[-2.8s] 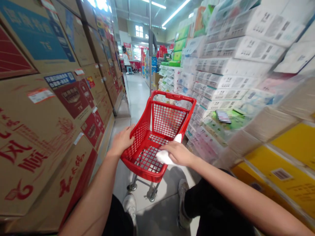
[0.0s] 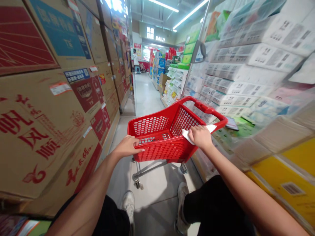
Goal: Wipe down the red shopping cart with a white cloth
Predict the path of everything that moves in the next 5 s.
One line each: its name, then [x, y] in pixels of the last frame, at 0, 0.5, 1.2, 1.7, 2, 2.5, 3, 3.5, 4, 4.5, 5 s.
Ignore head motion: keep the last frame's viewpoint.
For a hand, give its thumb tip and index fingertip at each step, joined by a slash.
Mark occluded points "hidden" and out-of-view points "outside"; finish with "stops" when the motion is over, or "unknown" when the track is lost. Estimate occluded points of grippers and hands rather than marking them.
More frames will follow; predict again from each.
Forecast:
white cloth: [197, 133] [158, 144] [203, 134] [161, 144] [196, 136] [160, 145] [196, 135] [161, 143] [190, 137] [180, 140] [158, 143]
left hand: [144, 150]/[134, 147] [145, 148]/[141, 149] [150, 151]/[140, 148] [147, 150]/[138, 148] [148, 151]/[139, 148] [144, 150]/[138, 149] [148, 150]/[139, 148] [148, 150]/[141, 149] [149, 150]/[139, 148] [150, 150]/[140, 148] [150, 149]/[143, 149]
right hand: [187, 131]/[190, 134] [145, 143]/[147, 145] [190, 131]/[192, 136] [157, 143]/[161, 145] [188, 135]/[190, 138] [147, 145]/[151, 145] [187, 134]/[190, 136] [153, 142]/[156, 144] [182, 140]/[185, 138] [171, 142]/[175, 141] [150, 146]/[154, 144]

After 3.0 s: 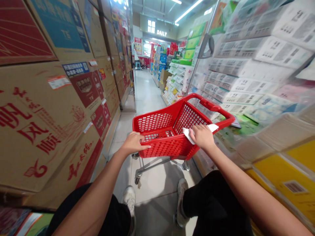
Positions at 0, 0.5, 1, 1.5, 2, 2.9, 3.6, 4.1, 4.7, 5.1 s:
white cloth: [198, 132] [162, 140] [192, 134] [182, 137] [160, 140] [196, 131] [175, 137] [152, 140] [200, 128] [194, 130]
right hand: [189, 131]/[192, 133] [154, 139]/[157, 140] [184, 137]/[187, 136] [173, 139]/[177, 138] [152, 142]/[156, 141] [186, 133]/[192, 132] [166, 139]/[172, 138] [146, 145]/[151, 141] [198, 129]/[200, 127] [189, 131]/[193, 130]

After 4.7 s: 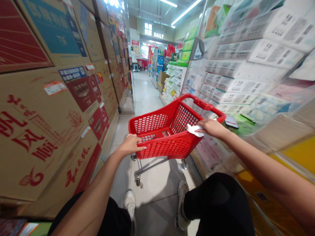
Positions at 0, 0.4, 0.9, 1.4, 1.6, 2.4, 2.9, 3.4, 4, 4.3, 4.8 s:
red shopping cart: [170, 131] [169, 131] [168, 132] [168, 133] [168, 132] [168, 133] [164, 133] [157, 132] [145, 132] [146, 128] [149, 128]
white cloth: [198, 129] [192, 131] [175, 135] [162, 138] [155, 139] [171, 138] [183, 133] [171, 129] [176, 134] [173, 131] [173, 120]
left hand: [145, 148]/[137, 146] [147, 148]/[139, 148] [144, 145]/[139, 145] [143, 145]/[137, 145] [142, 144]/[138, 144] [140, 146]/[132, 146] [146, 144]/[146, 137] [148, 130]/[150, 134] [165, 138]/[167, 138] [157, 133]/[156, 140] [141, 132]/[142, 140]
right hand: [196, 131]/[198, 128] [187, 133]/[192, 131] [170, 137]/[177, 136] [156, 140]/[162, 138] [148, 141]/[155, 139] [167, 139]/[173, 137] [178, 135]/[183, 134] [171, 126]/[171, 125] [177, 138]/[177, 139] [175, 139]/[175, 138] [179, 121]/[176, 121]

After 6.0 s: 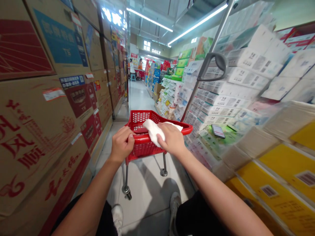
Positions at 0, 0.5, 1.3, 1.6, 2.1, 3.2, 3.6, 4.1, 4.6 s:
white cloth: [157, 132] [178, 128] [166, 132] [150, 134] [162, 132] [160, 135] [146, 137] [162, 131] [155, 140]
left hand: [133, 134]/[135, 140] [131, 134]/[134, 139] [127, 134]/[131, 138] [128, 134]/[130, 140] [123, 135]/[127, 139] [124, 136]/[128, 140] [131, 134]/[131, 141] [133, 136]/[136, 140] [136, 136]/[136, 143]
right hand: [158, 135]/[157, 127] [182, 132]/[179, 126] [163, 133]/[158, 124] [136, 136]/[139, 134] [162, 128]/[162, 128] [158, 135]/[158, 128] [137, 130]/[143, 133] [160, 125]/[162, 131] [154, 148]/[153, 134]

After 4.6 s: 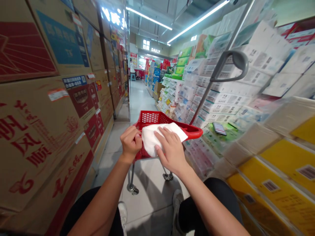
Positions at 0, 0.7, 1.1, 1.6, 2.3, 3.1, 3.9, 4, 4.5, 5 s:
white cloth: [158, 137] [169, 129] [157, 137] [163, 129] [151, 136] [153, 131] [175, 131] [173, 129] [171, 132] [179, 135]
left hand: [139, 134]/[140, 140] [141, 135]/[142, 138] [139, 134]/[138, 140] [138, 134]/[140, 138] [136, 134]/[137, 139] [135, 134]/[138, 138] [127, 131]/[132, 135] [126, 130]/[131, 132] [161, 128]/[159, 118] [154, 130]/[159, 125]
right hand: [157, 145]/[156, 132] [171, 123]/[170, 127] [157, 140]/[157, 129] [163, 121]/[166, 128] [149, 131]/[152, 133] [154, 125]/[158, 130] [182, 131]/[184, 136] [180, 131]/[181, 135] [181, 133]/[175, 130] [194, 136]/[187, 128]

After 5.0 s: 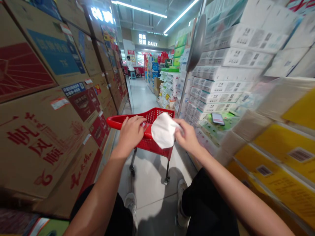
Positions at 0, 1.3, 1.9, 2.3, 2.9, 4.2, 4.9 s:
red shopping cart: [150, 131] [150, 132] [149, 138] [148, 133] [142, 137] [147, 135] [145, 136]
white cloth: [164, 130] [159, 140] [187, 136] [158, 140] [188, 138] [154, 140] [187, 135]
left hand: [142, 126]/[148, 122] [149, 132]/[145, 128] [129, 127]/[123, 129] [125, 126]/[120, 129] [122, 128]/[117, 131] [129, 128]/[124, 131] [127, 128]/[122, 131]
right hand: [178, 129]/[172, 122] [153, 142]/[152, 137] [177, 135]/[176, 136] [141, 136]/[141, 140] [178, 133]/[177, 137] [145, 137]/[143, 139] [181, 133]/[180, 137]

